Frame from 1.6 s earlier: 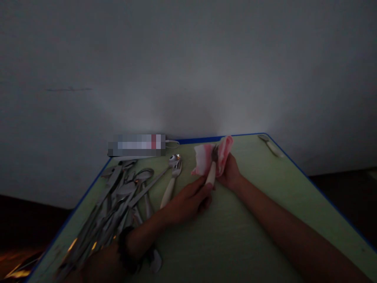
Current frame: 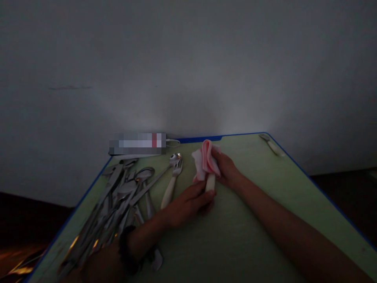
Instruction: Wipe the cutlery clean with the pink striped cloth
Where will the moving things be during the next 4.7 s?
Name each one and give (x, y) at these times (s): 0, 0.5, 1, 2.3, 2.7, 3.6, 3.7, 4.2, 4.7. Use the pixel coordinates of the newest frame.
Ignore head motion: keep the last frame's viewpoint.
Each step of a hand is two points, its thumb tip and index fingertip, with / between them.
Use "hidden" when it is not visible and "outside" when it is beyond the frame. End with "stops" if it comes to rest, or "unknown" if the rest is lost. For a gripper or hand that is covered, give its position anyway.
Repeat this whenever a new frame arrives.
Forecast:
cream-handled fork: (211, 178) (209, 173) (205, 170) (209, 174) (202, 141) (193, 157) (190, 162) (185, 171) (187, 170)
pink striped cloth: (206, 160) (208, 155) (207, 156) (207, 156) (201, 162) (191, 179) (187, 183) (189, 185) (196, 189)
left hand: (215, 192)/(212, 204) (208, 180)/(210, 192) (206, 179)/(201, 194) (213, 188)/(210, 199) (212, 183)/(208, 193) (190, 157)/(186, 154) (189, 169)/(184, 170) (177, 177)/(173, 180) (189, 188)/(184, 192)
right hand: (213, 148)/(206, 155) (218, 145)/(206, 149) (211, 149)/(205, 151) (215, 145)/(209, 152) (205, 156)/(202, 161) (193, 174)/(191, 171) (189, 182)/(187, 177) (190, 189)/(186, 179) (190, 197)/(188, 191)

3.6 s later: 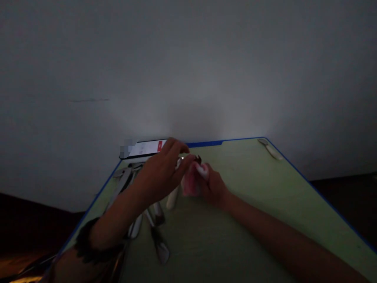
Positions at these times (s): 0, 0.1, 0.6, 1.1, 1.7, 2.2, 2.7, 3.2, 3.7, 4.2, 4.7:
cream-handled fork: (196, 159) (193, 163) (189, 172) (190, 172) (192, 171) (191, 170) (189, 171) (188, 171) (193, 149) (187, 144) (186, 145)
pink striped cloth: (194, 179) (191, 183) (192, 185) (199, 189) (198, 181) (198, 180) (197, 179) (196, 180) (199, 161) (209, 164) (202, 168)
pile of metal cutlery: (133, 216) (133, 216) (133, 216) (133, 216) (133, 216) (133, 216) (129, 225) (137, 225) (138, 209) stops
left hand: (193, 158)/(189, 155) (193, 168)/(188, 170) (182, 176)/(178, 180) (193, 186)/(189, 190) (190, 175)/(187, 178) (190, 173)/(187, 172) (153, 181)/(146, 169) (169, 179)/(162, 165) (193, 145)/(190, 148) (182, 134)/(179, 139) (182, 137)/(182, 139)
right hand: (196, 175)/(194, 172) (192, 182)/(190, 177) (193, 188)/(189, 180) (193, 196)/(191, 191) (194, 180)/(201, 175) (193, 178)/(200, 175) (191, 178)/(200, 175) (191, 177)/(201, 175) (193, 151)/(196, 157) (201, 158)/(201, 162) (194, 153)/(188, 152)

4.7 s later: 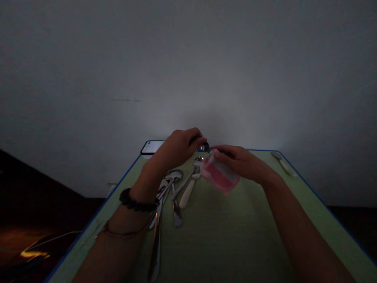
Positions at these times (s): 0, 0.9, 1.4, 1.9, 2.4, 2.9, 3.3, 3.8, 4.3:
cream-handled fork: (207, 149) (208, 149) (210, 150) hidden hidden hidden hidden (212, 155) hidden
pink striped cloth: (220, 172) (223, 163) (224, 175) (221, 174) (227, 181) (225, 182) (225, 182) (242, 181) (236, 186)
left hand: (205, 141)/(203, 143) (207, 143)/(205, 147) (208, 143)/(207, 147) (210, 153)/(204, 164) (214, 153)/(205, 165) (215, 155)/(206, 165) (215, 155)/(205, 167) (206, 143)/(198, 159) (223, 157)/(211, 169)
right hand: (215, 156)/(208, 155) (220, 148)/(216, 147) (214, 160)/(217, 171) (214, 158)/(213, 165) (213, 162)/(219, 172) (212, 163)/(215, 173) (212, 163)/(216, 173) (221, 165)/(222, 173) (217, 167)/(213, 171)

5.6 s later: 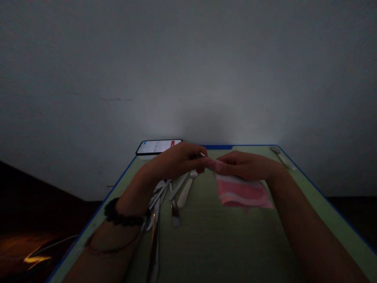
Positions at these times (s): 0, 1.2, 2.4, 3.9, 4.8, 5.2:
cream-handled fork: (204, 156) (210, 168) (205, 166) (206, 160) stops
pink striped cloth: (242, 189) (234, 188) (227, 186) (229, 183) (220, 183) (226, 184)
left hand: (212, 163)/(203, 171) (204, 168)/(205, 171) (204, 164)/(194, 174) (200, 156)/(198, 165) (211, 160)/(204, 170) (207, 158)/(200, 170)
right hand: (215, 170)/(224, 180) (216, 172)/(224, 180) (211, 172)/(214, 175) (216, 167)/(223, 175) (209, 166)/(212, 172) (212, 168)/(218, 174)

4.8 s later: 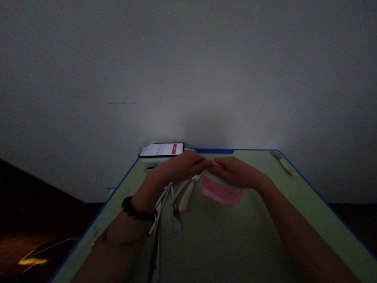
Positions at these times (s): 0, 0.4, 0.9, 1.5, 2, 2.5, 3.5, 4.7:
pink striped cloth: (221, 186) (227, 188) (223, 186) (223, 176) (222, 182) (223, 179) (225, 183) (223, 182)
left hand: (212, 164)/(206, 174) (209, 161)/(201, 173) (209, 162)/(202, 174) (205, 154)/(192, 173) (211, 158)/(198, 176) (204, 165)/(203, 168) (210, 163)/(205, 171) (212, 163)/(204, 173)
right hand: (210, 170)/(214, 175) (214, 172)/(219, 178) (212, 168)/(215, 176) (214, 168)/(220, 171) (212, 166)/(216, 170) (213, 167)/(218, 171) stops

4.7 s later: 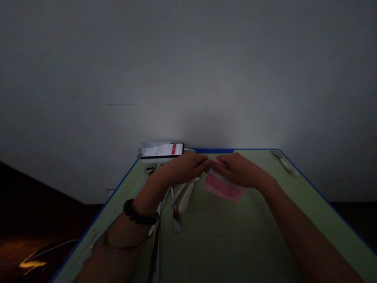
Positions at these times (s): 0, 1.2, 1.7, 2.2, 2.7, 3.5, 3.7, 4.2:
pink striped cloth: (224, 183) (229, 183) (227, 185) (227, 188) (230, 188) (229, 189) (229, 189) (237, 190)
left hand: (213, 164)/(205, 174) (209, 162)/(202, 173) (206, 162)/(200, 170) (212, 165)/(204, 174) (216, 165)/(209, 175) (215, 164)/(204, 179) (217, 165)/(206, 178) (210, 163)/(206, 172)
right hand: (213, 166)/(219, 174) (217, 166)/(226, 174) (215, 166)/(224, 175) (215, 170)/(221, 177) (215, 172)/(222, 178) (216, 173)/(223, 178) (217, 173)/(224, 178) (222, 173)/(231, 179)

